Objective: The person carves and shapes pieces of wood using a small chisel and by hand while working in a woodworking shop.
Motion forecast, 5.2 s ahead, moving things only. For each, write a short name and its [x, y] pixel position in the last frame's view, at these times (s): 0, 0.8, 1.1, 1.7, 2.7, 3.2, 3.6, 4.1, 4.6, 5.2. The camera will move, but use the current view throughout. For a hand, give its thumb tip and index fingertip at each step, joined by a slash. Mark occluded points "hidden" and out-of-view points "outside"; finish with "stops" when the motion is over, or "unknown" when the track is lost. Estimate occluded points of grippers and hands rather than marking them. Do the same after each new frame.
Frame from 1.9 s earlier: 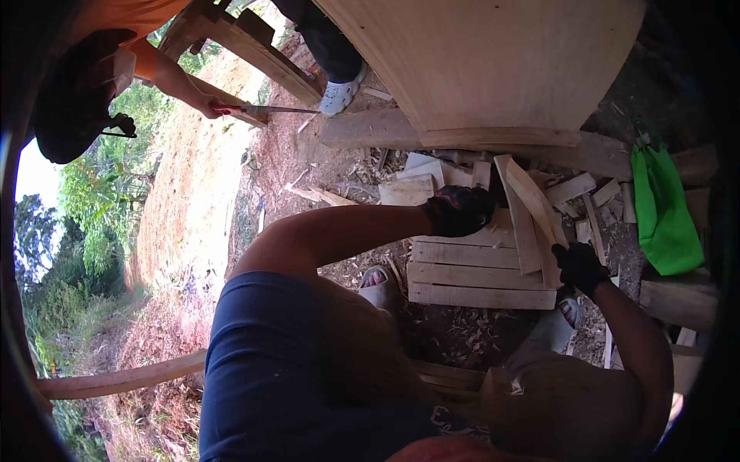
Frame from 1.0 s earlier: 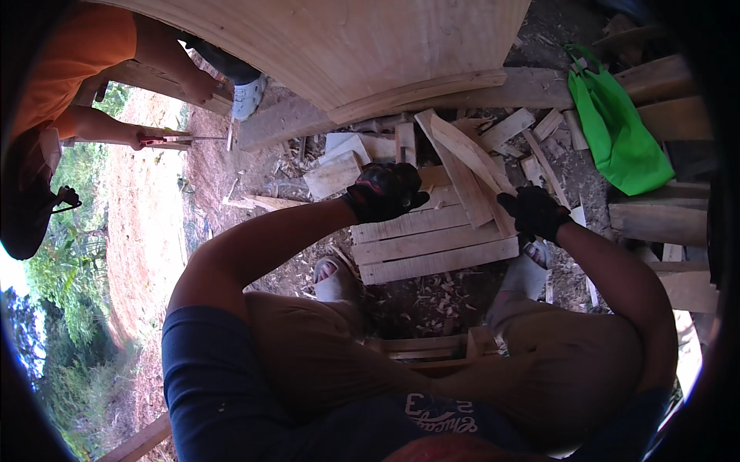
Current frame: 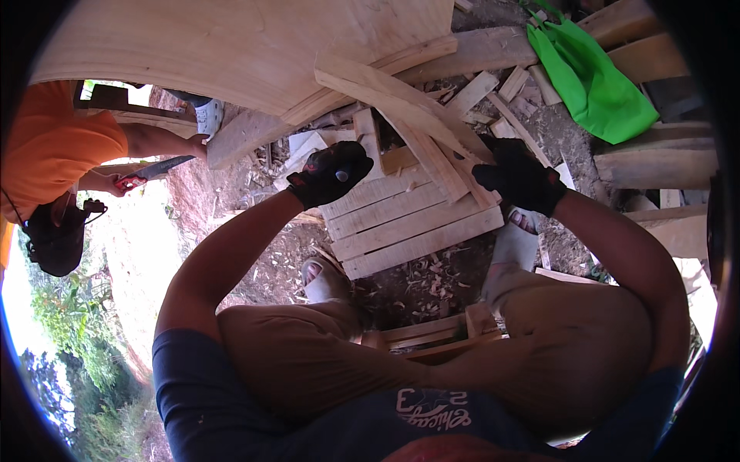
curved wooden board: [414, 109] [394, 192] [398, 186] [410, 177] [407, 225] [410, 209] [400, 210] [413, 269] [412, 203] [408, 215]
right hand: [475, 177]/[477, 142] [449, 200]/[457, 172] [451, 198]/[461, 174] [465, 195]/[465, 166] [471, 207]/[461, 174] [474, 206]/[464, 173] [471, 197]/[468, 173] [470, 210]/[463, 181] [472, 194]/[462, 167] [469, 204]/[458, 179]

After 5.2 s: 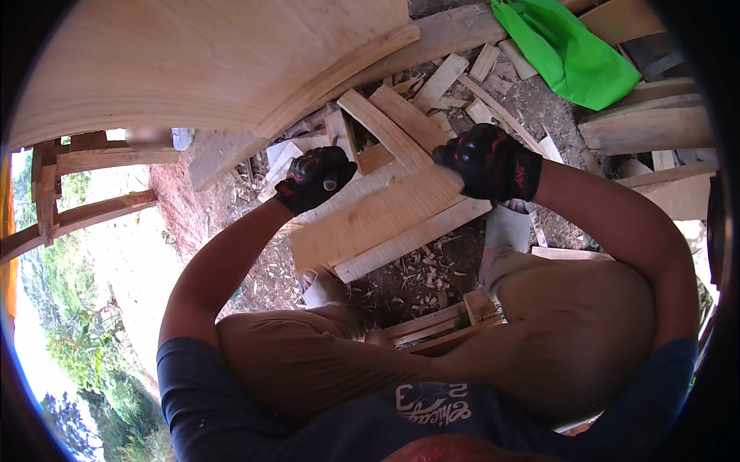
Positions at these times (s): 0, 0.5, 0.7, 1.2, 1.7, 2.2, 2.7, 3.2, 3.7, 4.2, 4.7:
curved wooden board: [387, 216] [386, 218] [393, 229] [390, 202] [376, 324] [394, 170] [374, 235] [401, 252] [385, 196] [386, 291] [392, 175]
right hand: [449, 197]/[435, 172] [455, 195]/[443, 173] [454, 194]/[443, 175] [449, 181]/[440, 162] [430, 216]/[420, 199] [449, 174]/[439, 153] [443, 197]/[433, 174] [447, 183]/[437, 168] [451, 169]/[444, 156] [449, 196]/[433, 179] [458, 172]/[448, 158]

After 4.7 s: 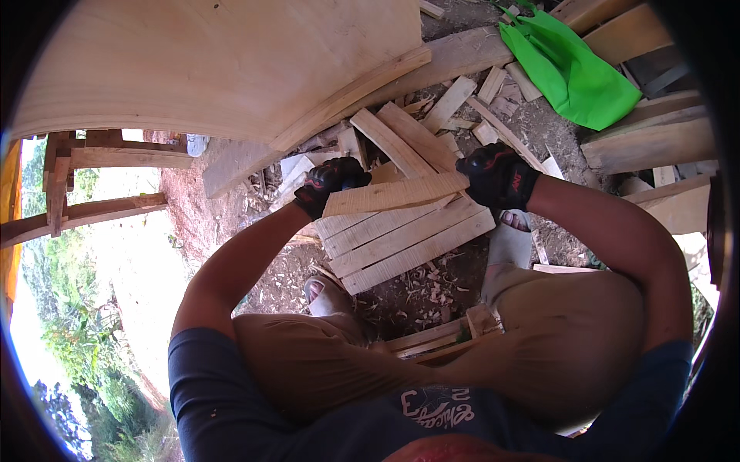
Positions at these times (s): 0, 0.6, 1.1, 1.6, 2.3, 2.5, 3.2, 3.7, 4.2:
curved wooden board: [405, 192] [374, 298] [394, 189] [386, 188] [437, 95] [388, 51] [396, 191] [395, 183] [402, 171]
blue-handled chisel: hidden hidden hidden hidden [359, 169] [359, 169] [368, 188] [371, 180] [361, 171]
left hand: [370, 178]/[358, 182] [368, 181]/[358, 183] [367, 184]/[358, 185] [358, 182]/[355, 184] [388, 243]/[391, 220] [389, 279]/[385, 260] [367, 211]/[357, 220] [369, 191]/[363, 200] [376, 174]/[372, 212]
right hand: [466, 191]/[457, 177] [442, 207]/[430, 193] [448, 184]/[442, 168] [452, 177]/[454, 164] [495, 164]/[514, 154] [470, 176]/[496, 185] [447, 234]/[469, 237] [441, 224]/[468, 234] [447, 206]/[466, 204]

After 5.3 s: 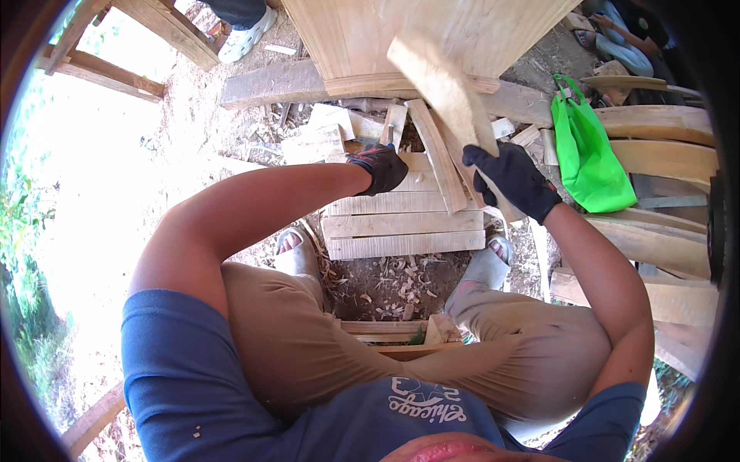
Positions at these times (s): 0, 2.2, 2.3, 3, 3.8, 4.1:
curved wooden board: [459, 112] [440, 157] [450, 171] [462, 130] [475, 127] [457, 139]
blue-handled chisel: [390, 142] [387, 154] [390, 157] [381, 155] [369, 135] [370, 158]
left hand: [395, 169]/[382, 167] [380, 181]/[378, 169] [383, 181]/[383, 165] [399, 184]/[383, 156] [392, 139]/[392, 133] [395, 166]/[387, 156]
right hand: [468, 154]/[470, 172] [445, 198]/[461, 224] [448, 199]/[459, 223] [484, 179]/[493, 194] [491, 179]/[497, 188] [496, 190]/[500, 174]

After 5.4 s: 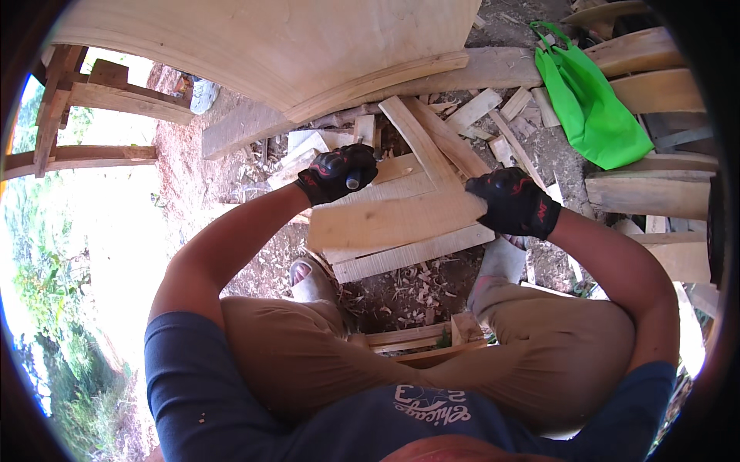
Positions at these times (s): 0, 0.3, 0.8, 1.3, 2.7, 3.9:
curved wooden board: [408, 217] [401, 203] [370, 285] [411, 193] [409, 269] [491, 199]
blue-handled chisel: [353, 180] [350, 181] [355, 181] [358, 175] [350, 178] [392, 238]
left hand: [369, 172]/[368, 175] [368, 168]/[369, 169] [374, 168]/[373, 171] [373, 175]/[372, 171] [363, 158]/[369, 160] [394, 217]/[389, 211]
right hand: [478, 215]/[471, 192] [467, 205]/[467, 186] [452, 224]/[442, 205] [470, 203]/[470, 190] [473, 216]/[466, 197] [491, 176]/[499, 177]

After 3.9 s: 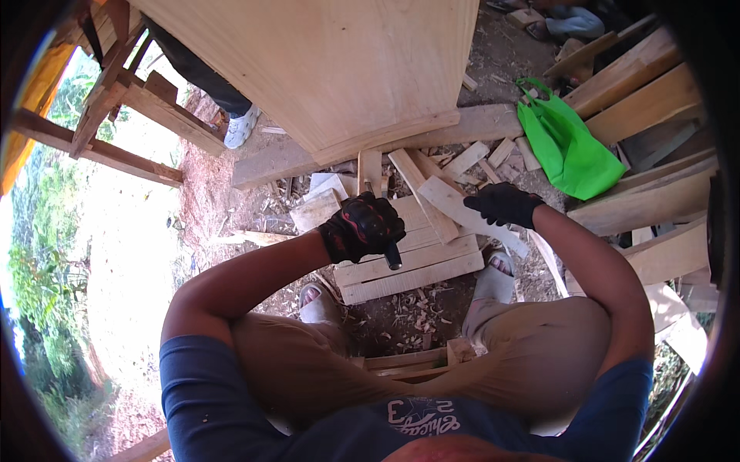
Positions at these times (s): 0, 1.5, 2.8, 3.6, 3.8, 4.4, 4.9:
curved wooden board: [467, 215] [507, 408] stops
blue-handled chisel: [391, 252] [378, 173] [385, 222] [362, 158] [384, 139] [403, 150] [407, 176]
short wooden block: [370, 173] [300, 108] [336, 104] [297, 89] [299, 97] [297, 118] [290, 99]
left hand: [393, 236]/[389, 230] [271, 115]/[310, 104] [343, 114]/[345, 113] [306, 80]/[313, 84] [305, 114]/[313, 97] [288, 152]/[314, 129] [288, 119]/[303, 98]
right hand: [469, 203]/[479, 207] [394, 182]/[389, 217] [350, 251]/[363, 267] [350, 185]/[365, 199] [397, 168]/[396, 156] [427, 175]/[414, 148] [413, 160]/[391, 196]

